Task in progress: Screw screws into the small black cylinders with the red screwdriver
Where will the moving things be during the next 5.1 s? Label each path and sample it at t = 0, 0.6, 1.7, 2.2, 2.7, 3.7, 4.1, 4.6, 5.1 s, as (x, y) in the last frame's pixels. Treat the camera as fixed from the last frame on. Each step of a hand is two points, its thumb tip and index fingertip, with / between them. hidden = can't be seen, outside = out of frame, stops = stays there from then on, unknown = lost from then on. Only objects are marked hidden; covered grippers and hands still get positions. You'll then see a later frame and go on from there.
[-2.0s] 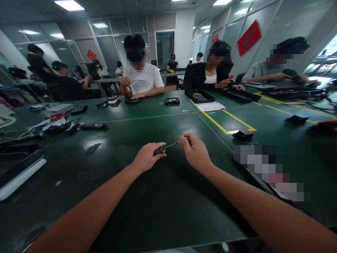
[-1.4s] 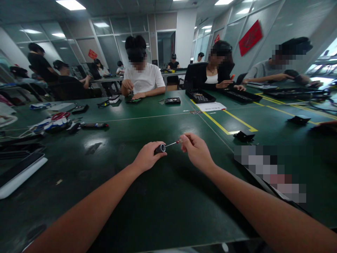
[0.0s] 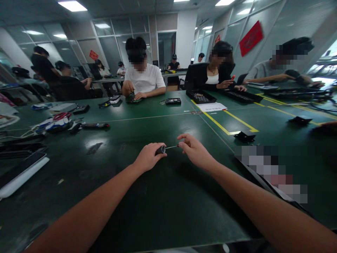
left hand: (166, 154)/(166, 147) (165, 153)/(165, 147) (163, 150)/(165, 143) (164, 150)/(166, 143) (164, 150)/(166, 142) (160, 147)/(163, 141) stops

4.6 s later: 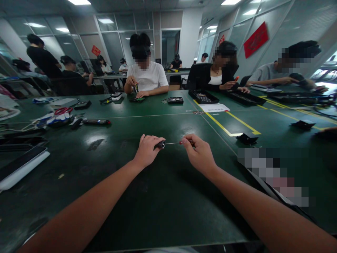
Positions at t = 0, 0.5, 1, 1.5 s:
small black cylinder with silver rim: (160, 145) (160, 144) (155, 138) (176, 150)
red screwdriver: (180, 143) (182, 142) (185, 136) (186, 136)
small round metal insert: hidden (167, 146) (178, 152) (179, 152)
left hand: (161, 146)/(165, 140) (162, 147)/(165, 140) (159, 141)/(160, 133) (179, 156)/(180, 150)
right hand: (183, 139)/(181, 143) (186, 138)/(184, 142) (189, 134)/(190, 132) (189, 134)/(189, 132)

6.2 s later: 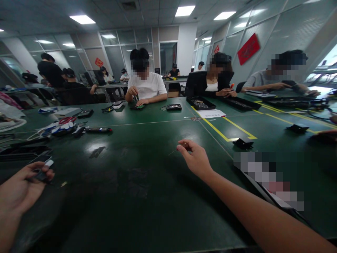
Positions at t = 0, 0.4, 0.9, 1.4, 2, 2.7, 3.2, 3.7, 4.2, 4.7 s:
small black cylinder with silver rim: (41, 174) (120, 151) (160, 157) (158, 152) (158, 152) (158, 153) stops
red screwdriver: (179, 147) (180, 145) (179, 148) (175, 149) (175, 148) (175, 151) (176, 153) (176, 154) (177, 152) (176, 151)
left hand: (43, 174)/(43, 166) (122, 150)/(126, 145) (160, 162)/(165, 153) (160, 156)/(162, 147) (161, 155)/(164, 146) (161, 156)/(164, 147) (162, 157)/(165, 149) stops
right hand: (178, 146)/(177, 144) (179, 147)/(177, 145) (177, 148)/(177, 148) (177, 149)/(176, 145) (178, 149)/(176, 146) (177, 152)/(172, 147) (176, 150)/(171, 151) (177, 148)/(172, 152) (181, 148)/(177, 145) (181, 145)/(178, 150)

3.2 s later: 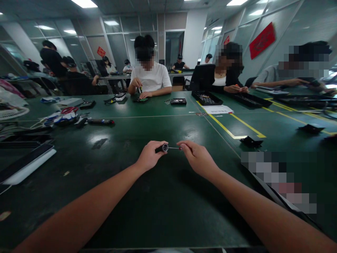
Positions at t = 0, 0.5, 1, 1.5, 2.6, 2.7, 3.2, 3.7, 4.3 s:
red screwdriver: (180, 148) (181, 149) (182, 147) (181, 146) (184, 142) (184, 142) (183, 145) (183, 145) (182, 143)
right hand: (181, 145)/(176, 145) (182, 143)/(176, 147) (187, 143)/(182, 140) (187, 140)/(183, 145) (190, 136)/(187, 139) (190, 136)/(186, 139) (188, 140)/(183, 140) (187, 142)/(182, 138) (186, 140)/(185, 141)

